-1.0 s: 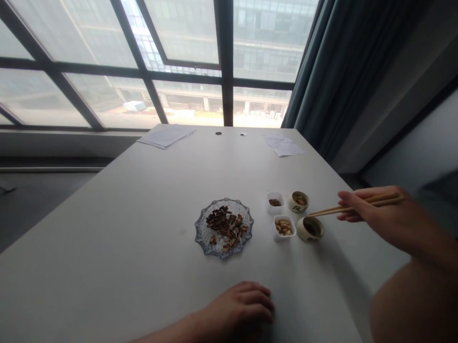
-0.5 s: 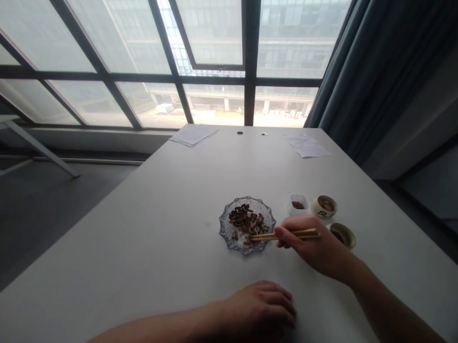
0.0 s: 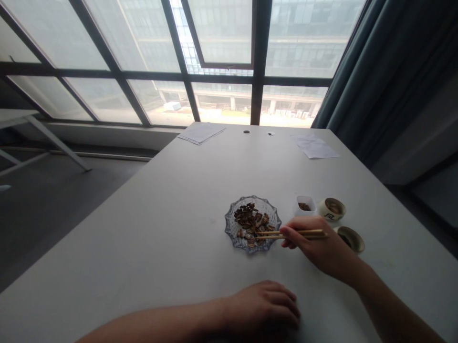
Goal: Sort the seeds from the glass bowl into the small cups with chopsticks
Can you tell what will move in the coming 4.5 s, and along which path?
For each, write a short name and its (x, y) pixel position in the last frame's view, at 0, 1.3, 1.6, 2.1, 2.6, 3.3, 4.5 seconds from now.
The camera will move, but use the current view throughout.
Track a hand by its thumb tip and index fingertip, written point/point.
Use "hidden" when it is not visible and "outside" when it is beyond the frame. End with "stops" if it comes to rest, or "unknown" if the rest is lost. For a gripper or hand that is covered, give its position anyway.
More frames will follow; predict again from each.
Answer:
pair of wooden chopsticks: (291, 234) hidden (401, 222) (409, 217) (285, 239) (286, 231) (284, 226)
left hand: outside/(297, 335) (286, 338)/(299, 334) (287, 337)/(300, 334) (288, 340)/(299, 334) outside/(297, 334) stops

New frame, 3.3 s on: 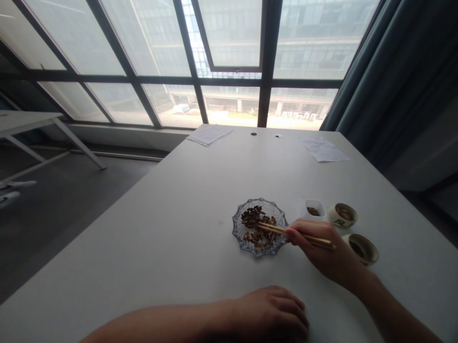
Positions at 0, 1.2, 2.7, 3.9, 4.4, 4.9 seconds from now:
pair of wooden chopsticks: (296, 235) (293, 230) (448, 247) (291, 233) (309, 232) outside
right hand: (286, 231)/(286, 243) (285, 224)/(286, 239) (421, 234)/(418, 236) (283, 226)/(280, 238) (299, 219)/(293, 229) (433, 225)/(439, 234)

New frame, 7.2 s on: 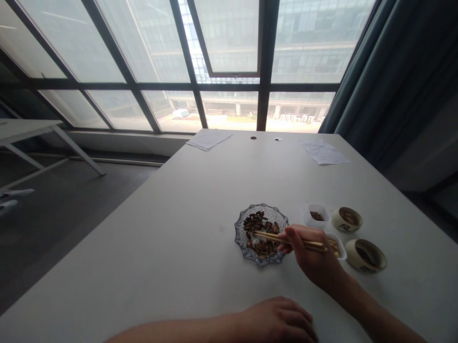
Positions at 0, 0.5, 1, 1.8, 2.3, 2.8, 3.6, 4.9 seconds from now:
pair of wooden chopsticks: (290, 241) (347, 243) (296, 233) (291, 238) (314, 234) (310, 238) (304, 244) outside
right hand: (284, 227)/(281, 249) (329, 233)/(322, 244) (288, 225)/(286, 240) (283, 230)/(281, 245) (305, 221)/(298, 233) unknown

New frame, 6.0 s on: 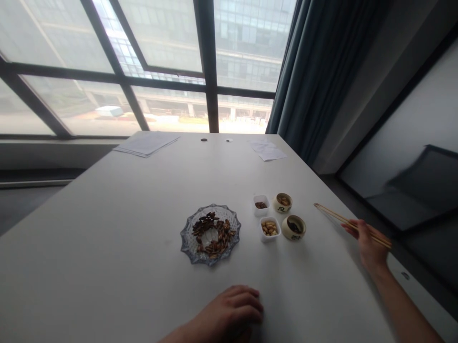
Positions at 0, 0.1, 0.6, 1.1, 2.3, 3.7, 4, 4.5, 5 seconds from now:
pair of wooden chopsticks: (353, 226) (353, 227) (354, 229) (352, 228) (349, 229) (346, 226) (346, 226) (350, 244) (294, 225)
left hand: (249, 332)/(264, 329) (251, 332)/(264, 330) (250, 333)/(264, 331) (252, 334)/(263, 331) (251, 334)/(263, 330) (252, 335)/(263, 330) (254, 336)/(263, 330) (252, 333)/(263, 330) (252, 341)/(264, 334)
right hand: (358, 220)/(351, 222) (359, 221)/(351, 223) (360, 225)/(353, 226) (362, 223)/(354, 227) (356, 225)/(349, 227) (354, 220)/(347, 224) (356, 219)/(349, 225) (362, 238)/(354, 242) (299, 214)/(289, 218)

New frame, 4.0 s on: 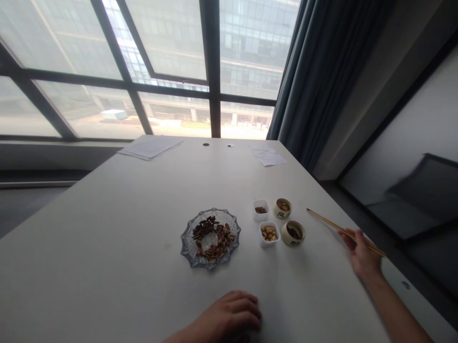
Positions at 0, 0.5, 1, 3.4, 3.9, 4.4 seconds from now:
pair of wooden chopsticks: (346, 232) (349, 251) (293, 230) (230, 220) (243, 215) (325, 209)
right hand: (355, 226)/(348, 232) (361, 245)/(354, 249) (298, 219)/(288, 223) (217, 216)/(222, 229) (236, 205)/(238, 218) (305, 199)/(306, 211)

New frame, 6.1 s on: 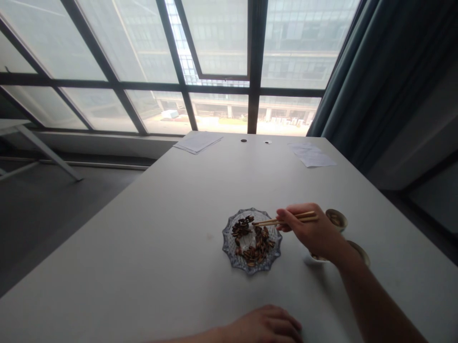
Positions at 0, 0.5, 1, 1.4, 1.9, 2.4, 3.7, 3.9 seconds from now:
pair of wooden chopsticks: (317, 223) (411, 226) (398, 220) (287, 221) (294, 220) (355, 207) (340, 216) (367, 209)
dark seed: hidden hidden hidden hidden hidden hidden (286, 209) (307, 206)

